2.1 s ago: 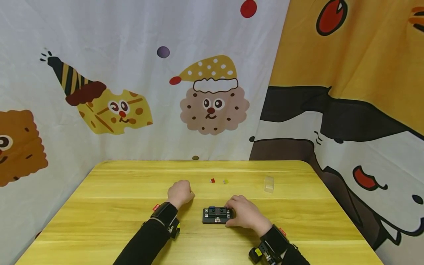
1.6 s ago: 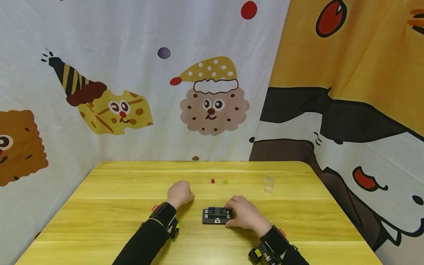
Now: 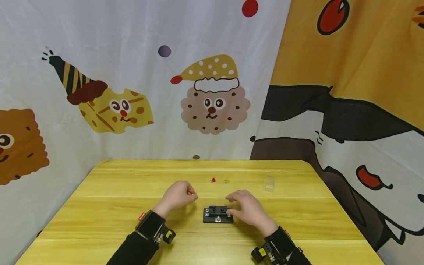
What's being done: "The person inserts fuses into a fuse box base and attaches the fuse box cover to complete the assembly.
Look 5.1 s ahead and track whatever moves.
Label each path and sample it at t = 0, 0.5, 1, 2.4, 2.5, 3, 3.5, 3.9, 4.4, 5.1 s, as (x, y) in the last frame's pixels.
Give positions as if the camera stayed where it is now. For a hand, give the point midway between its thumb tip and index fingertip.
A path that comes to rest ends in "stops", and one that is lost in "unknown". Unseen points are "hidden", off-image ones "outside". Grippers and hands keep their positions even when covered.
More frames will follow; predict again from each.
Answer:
small amber blade fuse: hidden hidden (207, 200) hidden hidden hidden hidden (216, 209) (218, 207) (219, 206)
left hand: (197, 198) (202, 200) (207, 204) (216, 212) (216, 213) (217, 213) (216, 212) (215, 209) (213, 208) (210, 210)
right hand: (229, 207) (227, 200) (221, 202) (216, 212) (216, 212) (216, 212) (216, 212) (218, 212) (221, 209) (222, 208)

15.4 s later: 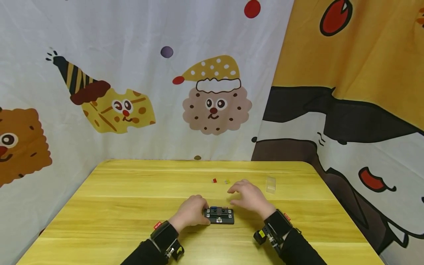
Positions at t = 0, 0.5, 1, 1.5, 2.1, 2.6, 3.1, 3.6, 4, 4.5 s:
right hand: (231, 199) (235, 194) (235, 188) (234, 185) (233, 182) stops

